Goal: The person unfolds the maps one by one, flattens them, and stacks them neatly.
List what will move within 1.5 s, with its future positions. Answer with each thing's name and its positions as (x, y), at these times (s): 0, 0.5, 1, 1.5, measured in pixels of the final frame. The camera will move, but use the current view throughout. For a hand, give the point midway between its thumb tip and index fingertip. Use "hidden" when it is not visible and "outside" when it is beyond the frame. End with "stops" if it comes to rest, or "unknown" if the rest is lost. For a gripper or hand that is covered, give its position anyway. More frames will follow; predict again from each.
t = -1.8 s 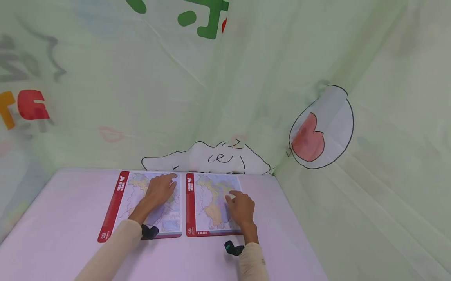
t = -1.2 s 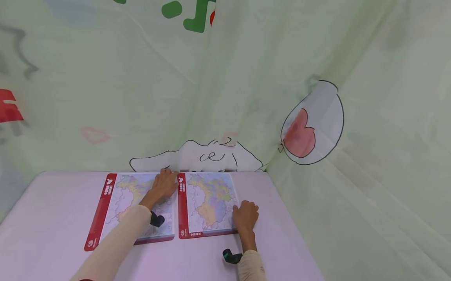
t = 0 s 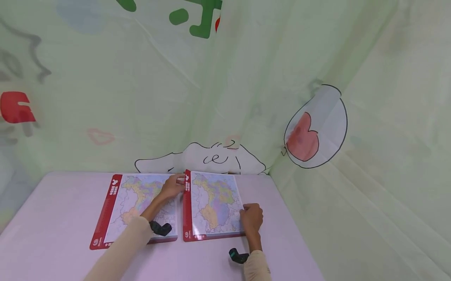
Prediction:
red-edged folding map: (213, 205) (214, 203) (213, 204) (202, 200)
left hand: (196, 181) (198, 190) (193, 193) (181, 189)
right hand: (254, 207) (255, 208) (252, 208) (243, 202)

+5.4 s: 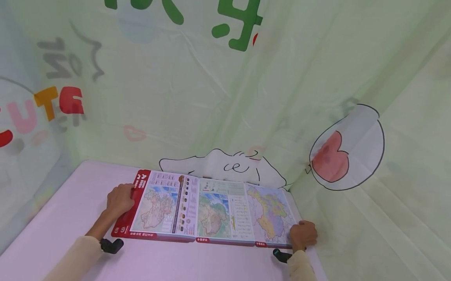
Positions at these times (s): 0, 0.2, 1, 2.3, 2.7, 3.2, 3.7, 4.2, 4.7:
red-edged folding map: (120, 222) (120, 222) (127, 208) (149, 250) (149, 253) (149, 252) (149, 252) (150, 252) (152, 249)
left hand: (146, 194) (144, 191) (148, 175) (143, 198) (142, 201) (134, 208) (125, 235) (122, 241) (125, 239)
right hand: (312, 225) (312, 222) (222, 221) unknown

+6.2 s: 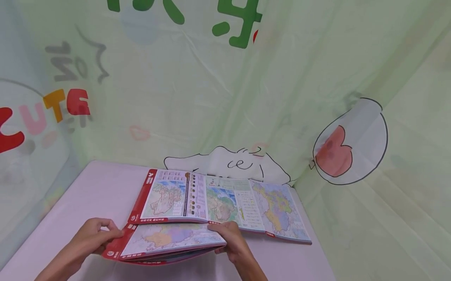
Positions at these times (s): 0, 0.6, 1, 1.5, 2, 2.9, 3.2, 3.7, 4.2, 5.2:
red-edged folding map: (169, 238) (172, 247) (177, 232) (188, 211) (189, 200) (186, 199) (190, 199) (198, 200) (214, 203) (220, 204)
right hand: (217, 229) (222, 237) (225, 228) (233, 211) (231, 199) (228, 200) (232, 198) (247, 200) (273, 202) (307, 213)

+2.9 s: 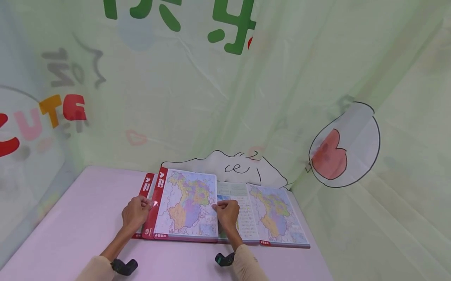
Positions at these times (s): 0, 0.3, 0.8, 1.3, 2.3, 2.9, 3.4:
red-edged folding map: (183, 204) (188, 204) (195, 204) (211, 207) (217, 208) stops
left hand: (161, 204) (161, 204) (157, 204) (151, 204) (147, 204) stops
right hand: (226, 203) (229, 202) (244, 203) (270, 205) (305, 216) (311, 215) (312, 216)

